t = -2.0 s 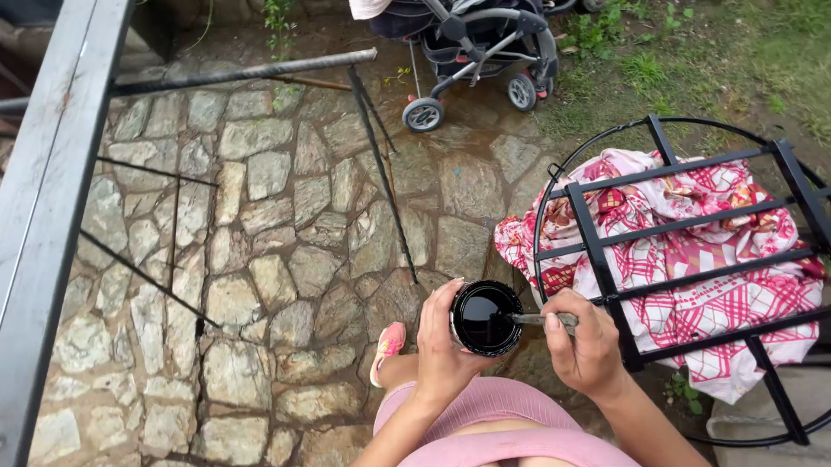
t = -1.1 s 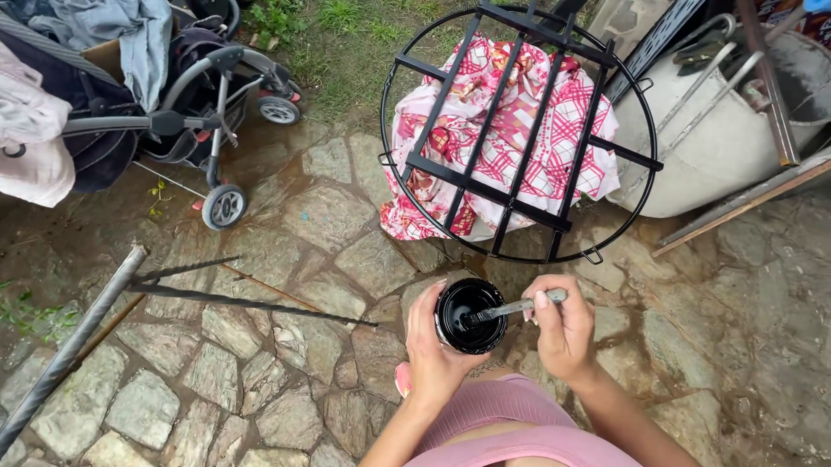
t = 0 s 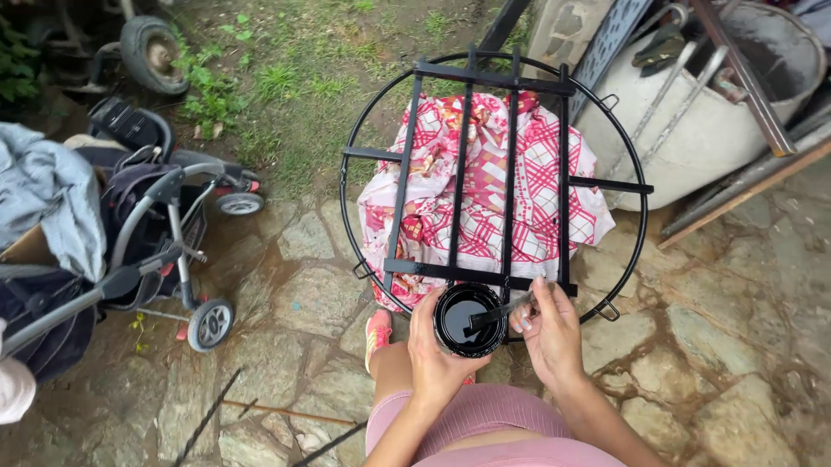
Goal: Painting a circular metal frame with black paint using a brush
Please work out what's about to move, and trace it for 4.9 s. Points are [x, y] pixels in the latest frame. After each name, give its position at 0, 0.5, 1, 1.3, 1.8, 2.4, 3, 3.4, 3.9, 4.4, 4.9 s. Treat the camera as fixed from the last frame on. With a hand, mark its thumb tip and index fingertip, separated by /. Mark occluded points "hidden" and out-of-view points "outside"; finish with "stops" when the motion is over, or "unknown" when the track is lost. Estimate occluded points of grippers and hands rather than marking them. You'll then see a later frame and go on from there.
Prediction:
open can of black paint: [469, 319] [396, 238] [344, 194] [342, 189] [353, 172] [348, 171] [332, 176] [325, 176] [326, 180] stops
small gray-handled paintbrush: [506, 309] [494, 261] [480, 247] [473, 239] [427, 239] [412, 236] [413, 239] [405, 237] [430, 237] [431, 236] [425, 226]
left hand: [486, 349]/[439, 292] [403, 268]/[385, 205] [348, 208]/[329, 180] [351, 201]/[325, 176] [360, 181]/[336, 163] [355, 179]/[330, 162] [346, 180]/[316, 166] [339, 181]/[309, 167] [340, 187]/[311, 171] [342, 190]/[311, 173] [346, 192]/[315, 173]
right hand: [538, 280]/[533, 294] [514, 249]/[510, 256] [504, 231]/[498, 238] [489, 224]/[484, 232] [440, 228]/[435, 233] [420, 223]/[418, 232] [421, 225]/[420, 234] [407, 224]/[408, 234] [434, 223]/[438, 233] [435, 222]/[436, 230] [432, 214]/[428, 222]

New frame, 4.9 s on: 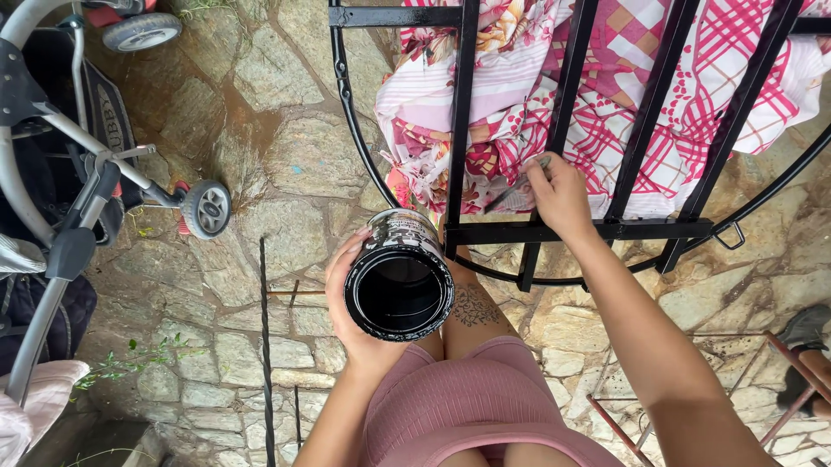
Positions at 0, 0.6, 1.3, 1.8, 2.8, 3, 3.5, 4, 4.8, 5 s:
open can of black paint: [400, 279] [405, 283] [410, 285] [422, 282] [448, 311] [449, 320] [474, 341] [485, 342] [479, 299] [469, 279]
small gray-handled paintbrush: [517, 185] [530, 198] [517, 194] [549, 199] [536, 349] [559, 374] [595, 405] [597, 429] [621, 233] [581, 200]
left hand: [434, 294]/[358, 251] [444, 301]/[366, 255] [457, 306]/[370, 255] [467, 311]/[382, 250] [472, 327]/[424, 278] [475, 336]/[424, 283] [494, 365]/[454, 299] [497, 363]/[466, 300] [497, 325]/[461, 259] [490, 304]/[444, 242]
right hand: [529, 162]/[522, 174] [538, 167]/[539, 172] [517, 170]/[517, 171] [554, 179]/[553, 177] [575, 342]/[551, 344] [645, 383]/[592, 375] [662, 431]/[628, 413] outside/[618, 437] [693, 205]/[660, 223] [615, 169]/[597, 192]

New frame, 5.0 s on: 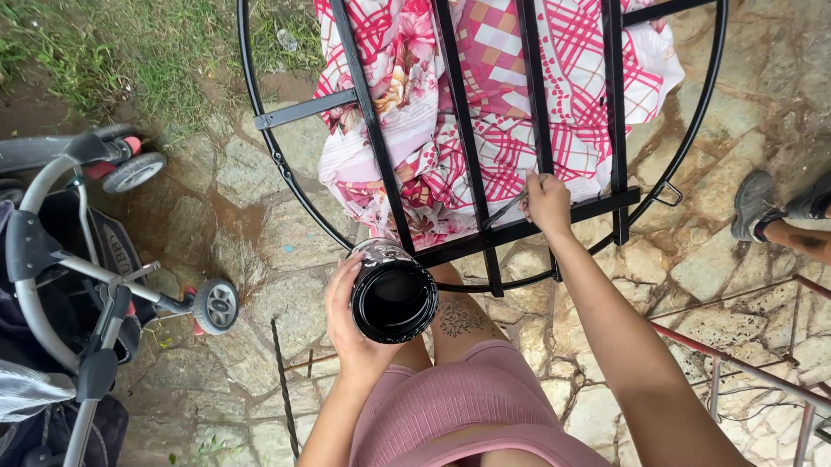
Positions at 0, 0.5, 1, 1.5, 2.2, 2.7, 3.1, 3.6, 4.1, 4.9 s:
open can of black paint: [392, 293] [412, 272] [412, 275] [415, 286] [414, 309] [422, 317] [422, 326] [433, 317] [438, 307] [442, 309]
small gray-handled paintbrush: [510, 205] [497, 206] [481, 203] [477, 213] [521, 202] [530, 201] [511, 191] [530, 188] [531, 186] [554, 182]
left hand: [421, 311]/[358, 269] [435, 285]/[376, 250] [434, 285]/[374, 254] [444, 298]/[379, 266] [451, 320]/[374, 290] [463, 329]/[384, 301] [460, 337]/[382, 311] [468, 327]/[394, 301] [475, 317]/[399, 290] [478, 320]/[403, 294]
right hand: [527, 172]/[521, 194] [499, 179]/[505, 198] [482, 169]/[490, 185] [471, 188]/[479, 202] [517, 175]/[523, 188] [526, 177]/[531, 187] [529, 169]/[527, 174] [539, 161]/[535, 171] [529, 166]/[540, 169] [549, 163]/[560, 160]

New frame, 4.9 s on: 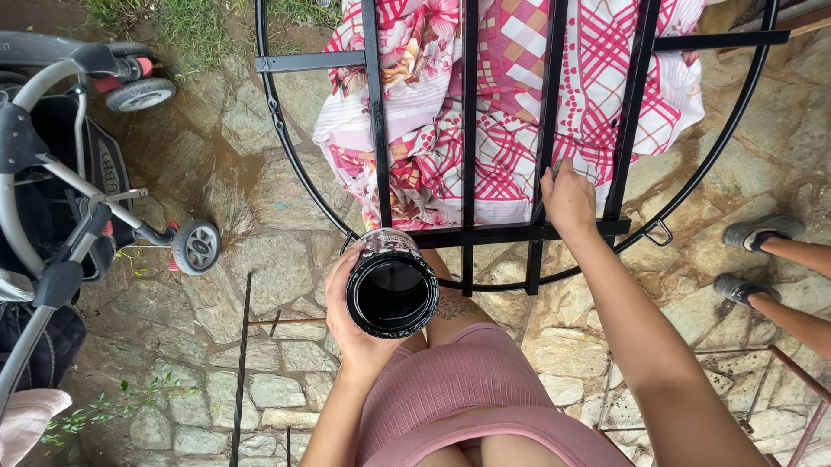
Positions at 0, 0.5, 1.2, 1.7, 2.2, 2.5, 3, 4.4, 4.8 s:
open can of black paint: [391, 285] [392, 290] [391, 294] [376, 313] [312, 334] [236, 326] [211, 313] [165, 360] [156, 367]
small gray-handled paintbrush: [547, 192] [547, 196] [645, 198] [651, 205] [705, 248] [647, 279] [476, 338] outside outside
left hand: [426, 305]/[355, 261] [430, 312]/[358, 265] [430, 318]/[355, 267] [412, 336]/[335, 286] [353, 350]/[270, 306] [276, 345]/[194, 295] [238, 350]/[184, 270] [201, 388]/[120, 322] [196, 399]/[109, 327]
right hand: [545, 171]/[558, 171] [545, 175]/[556, 179] [646, 178]/[661, 186] [667, 183]/[671, 194] [742, 234]/[737, 257] [679, 278]/[667, 282] [508, 359]/[499, 348] outside outside

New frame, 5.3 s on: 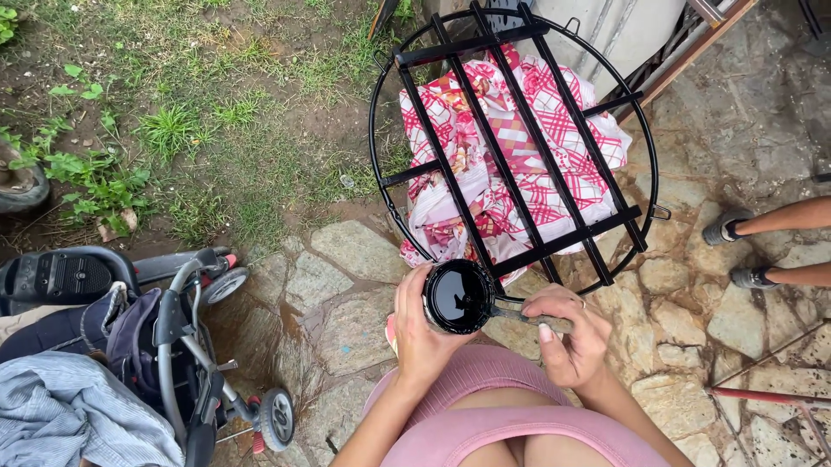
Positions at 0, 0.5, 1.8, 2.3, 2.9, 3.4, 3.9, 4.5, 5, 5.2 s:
open can of black paint: [457, 297] [457, 297] [460, 305] [455, 304] [464, 304] [473, 298] [485, 280] [518, 254] [527, 239] [530, 240]
small gray-handled paintbrush: [522, 317] [496, 311] [510, 285] [500, 293] [509, 293] [518, 284] [528, 276] [554, 247] [616, 211] [607, 204]
left hand: [480, 320]/[429, 268] [478, 316]/[426, 268] [480, 334]/[434, 277] [475, 336]/[430, 279] [484, 335]/[440, 278] [495, 324]/[451, 268] [505, 308]/[464, 251] [542, 277]/[500, 227] [555, 259]/[501, 218] [561, 258]/[501, 222]
right hand: [544, 328]/[531, 312] [518, 323]/[508, 309] [535, 266]/[526, 271] [522, 272]/[511, 278] [530, 273]/[519, 280] [540, 266]/[531, 272] [549, 257]/[537, 261] [573, 229]/[562, 233] [643, 199]/[631, 204] [624, 196]/[620, 196]

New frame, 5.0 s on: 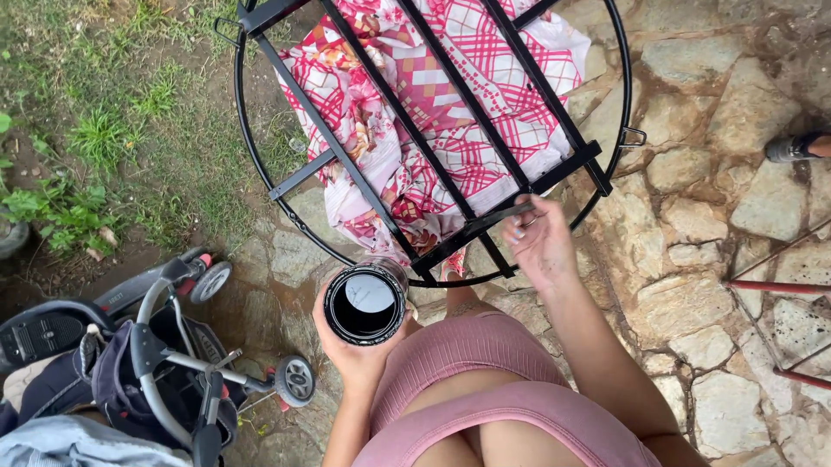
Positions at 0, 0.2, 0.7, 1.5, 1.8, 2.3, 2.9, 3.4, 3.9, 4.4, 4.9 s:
open can of black paint: [366, 301] [372, 299] [391, 314] [384, 315] [379, 318] [372, 319] [370, 327] [370, 324] [376, 324] [370, 325] [370, 324]
small gray-handled paintbrush: [500, 217] [511, 186] [460, 185] [486, 207] [449, 164] [485, 207] [466, 190] [445, 166] [475, 205] [475, 197] [421, 135]
left hand: [404, 316]/[329, 285] [412, 313]/[334, 285] [429, 324]/[356, 302] [426, 323]/[351, 307] [423, 323]/[345, 310] [415, 324]/[338, 311] [412, 333]/[337, 319] [407, 335]/[337, 315] [418, 328]/[344, 314] [413, 327]/[337, 316] [406, 332]/[338, 316]
right hand: [532, 197]/[519, 203] [531, 173]/[528, 173] [455, 189]/[464, 186] [482, 205]/[483, 204] [445, 160]/[447, 157] [482, 203]/[485, 201] [462, 187]/[463, 183] [442, 158]/[447, 158] [474, 205]/[476, 202] [475, 190]/[477, 191] [416, 124]/[422, 127]

